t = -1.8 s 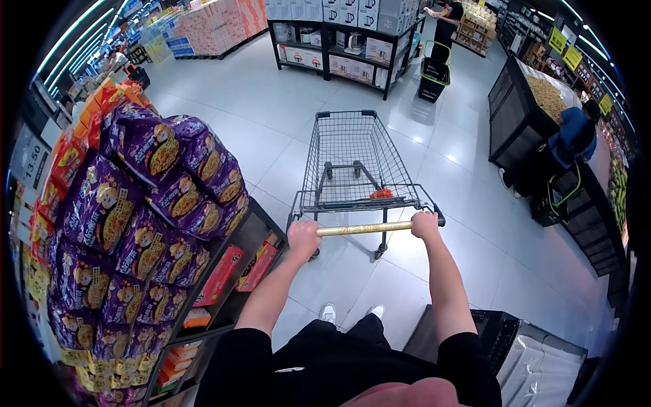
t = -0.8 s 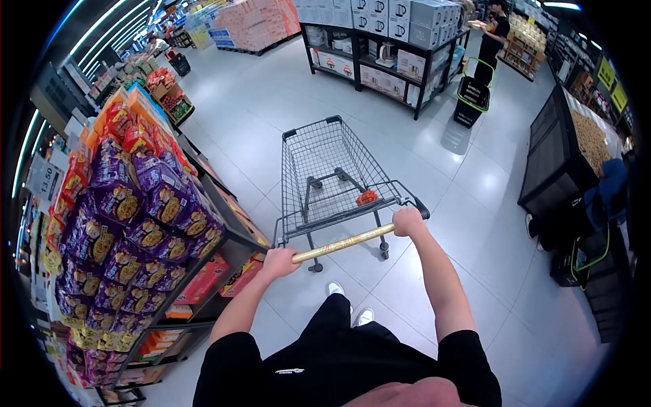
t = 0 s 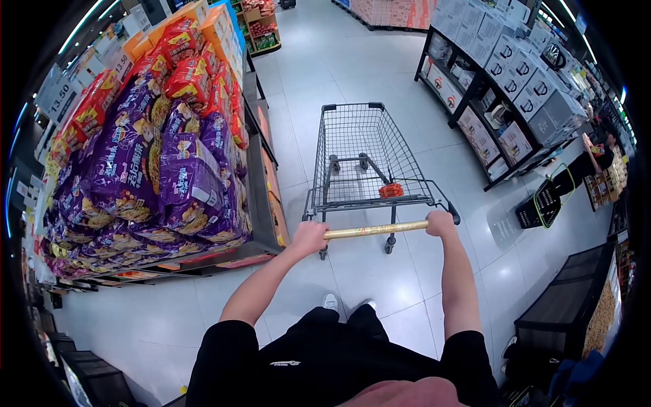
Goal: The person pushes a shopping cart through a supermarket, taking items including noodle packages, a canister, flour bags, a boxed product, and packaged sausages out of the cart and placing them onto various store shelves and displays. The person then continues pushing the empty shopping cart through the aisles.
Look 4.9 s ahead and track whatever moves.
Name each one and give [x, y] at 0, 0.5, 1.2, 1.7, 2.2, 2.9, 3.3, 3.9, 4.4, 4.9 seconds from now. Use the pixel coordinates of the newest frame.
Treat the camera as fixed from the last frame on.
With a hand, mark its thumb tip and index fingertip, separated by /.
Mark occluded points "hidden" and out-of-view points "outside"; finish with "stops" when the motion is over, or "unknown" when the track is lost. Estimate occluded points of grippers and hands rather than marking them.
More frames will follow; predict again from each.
wire shopping cart: [364, 167] [366, 131] [350, 102] [330, 79] [327, 65] [325, 48] [315, 42] [301, 33] [300, 28] [300, 24]
left hand: [326, 238]/[325, 234] [332, 195]/[330, 191] [318, 158]/[314, 156] [304, 122]/[302, 121] [302, 100]/[300, 100] [300, 78]/[298, 78] [291, 68]/[290, 67] [284, 55]/[284, 55] [283, 47]/[282, 47] [283, 42]/[283, 41]
right hand: [431, 227]/[429, 225] [423, 176]/[423, 175] [402, 136]/[401, 137] [383, 108]/[383, 110] [371, 92]/[373, 92] [359, 66]/[360, 68] [347, 56]/[347, 59] [334, 43]/[333, 46] [329, 38]/[329, 39] [325, 32]/[325, 34]

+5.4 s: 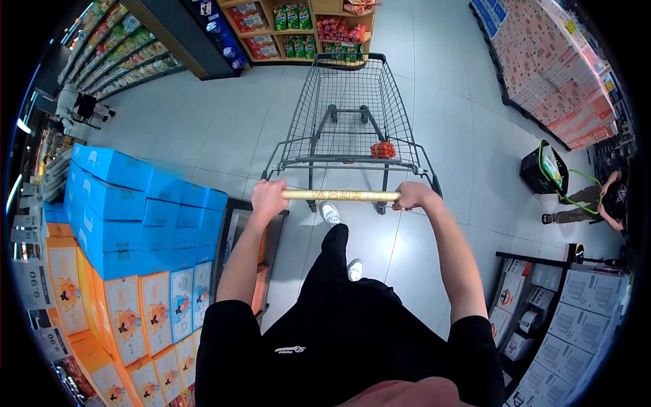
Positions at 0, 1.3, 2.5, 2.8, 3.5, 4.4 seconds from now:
wire shopping cart: [350, 120] [344, 105] [339, 98] [342, 89] [338, 90] [308, 81]
orange pack of sausages: [382, 151] [382, 136] [373, 145] [363, 122] [395, 110] [435, 101]
left hand: [282, 195]/[282, 192] [339, 111]/[336, 112] [338, 104]/[335, 104] [356, 106]/[348, 101] [355, 126]/[342, 125] [353, 88]/[338, 94]
right hand: [396, 210]/[401, 205] [370, 90]/[376, 90] [360, 97]/[367, 98] [355, 74]/[359, 78] [381, 62]/[377, 67] [442, 38]/[416, 37]

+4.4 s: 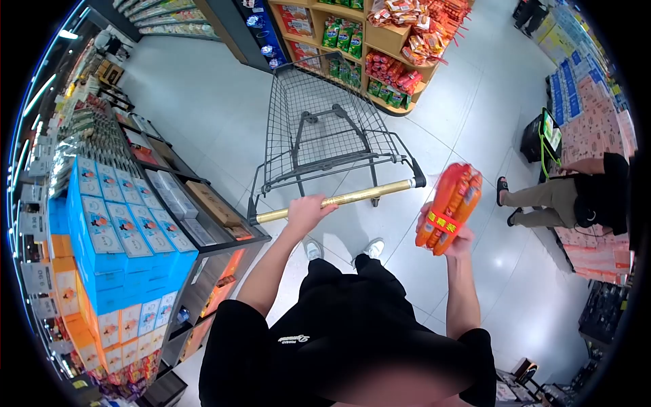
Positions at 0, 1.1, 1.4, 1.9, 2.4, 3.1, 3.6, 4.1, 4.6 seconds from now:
wire shopping cart: [323, 130] [282, 117] [265, 115] [265, 115] [265, 115] [265, 115] [265, 115] [265, 115] [261, 122]
orange pack of sausages: [449, 209] [456, 93] [436, 67] [428, 38] [434, 17] [434, 4] hidden hidden hidden
left hand: [337, 208]/[321, 205] [322, 122]/[315, 128] [417, 59]/[406, 43] [428, 35]/[418, 32] [435, 14]/[424, 14] [414, 38]/[413, 42] [401, 43]/[400, 47] [320, 88]/[318, 92] [302, 113]/[302, 120]
right hand: [459, 228]/[432, 198] [463, 91]/[446, 88] [437, 70]/[429, 60] [430, 34]/[422, 29] [437, 12]/[427, 15] outside/[440, 2] outside outside outside

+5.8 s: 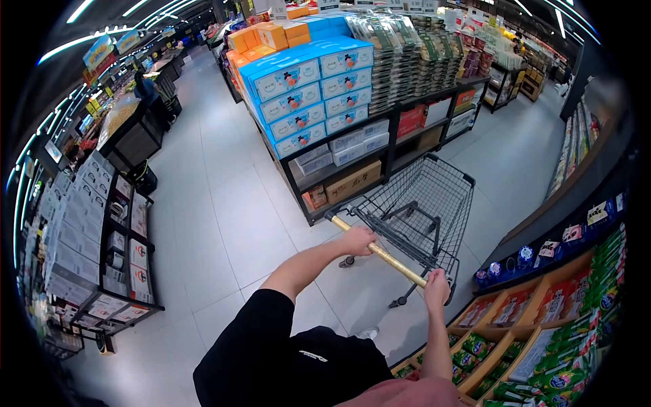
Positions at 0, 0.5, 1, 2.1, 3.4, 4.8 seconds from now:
wire shopping cart: [415, 216] [431, 196] [454, 173] [486, 149] [502, 126] [506, 108]
left hand: [373, 253]/[370, 245] [380, 207]/[376, 205] [408, 172]/[406, 171] [461, 135]/[460, 133] [484, 102]/[484, 101] [498, 90]/[499, 89]
right hand: [432, 274]/[433, 275] [453, 237]/[454, 244] [473, 202]/[473, 211] [508, 159]/[509, 164] [516, 123]/[516, 129] [520, 102]/[521, 106]

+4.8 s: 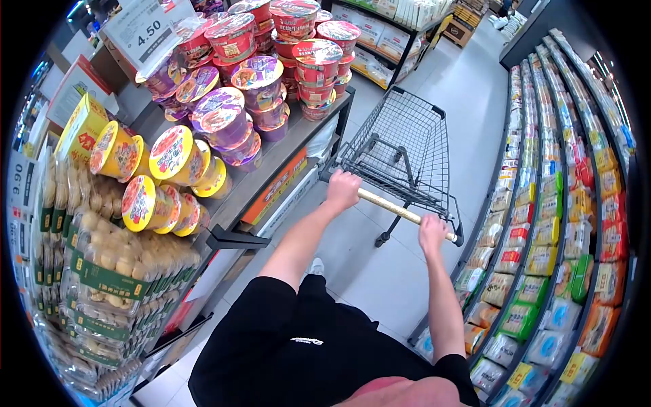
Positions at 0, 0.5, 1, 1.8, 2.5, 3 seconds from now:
wire shopping cart: [400, 155] [417, 121] [431, 96] [384, 78] [379, 55] [385, 45]
left hand: [354, 190]/[355, 188] [383, 160]/[384, 159] [427, 155]/[425, 147] [427, 135]/[416, 138] [419, 105]/[411, 105] [416, 94]/[408, 96]
right hand: [424, 216]/[425, 220] [434, 173]/[440, 177] [463, 135]/[462, 138] [450, 106]/[448, 105] [432, 76]/[431, 76] [427, 58]/[427, 64]

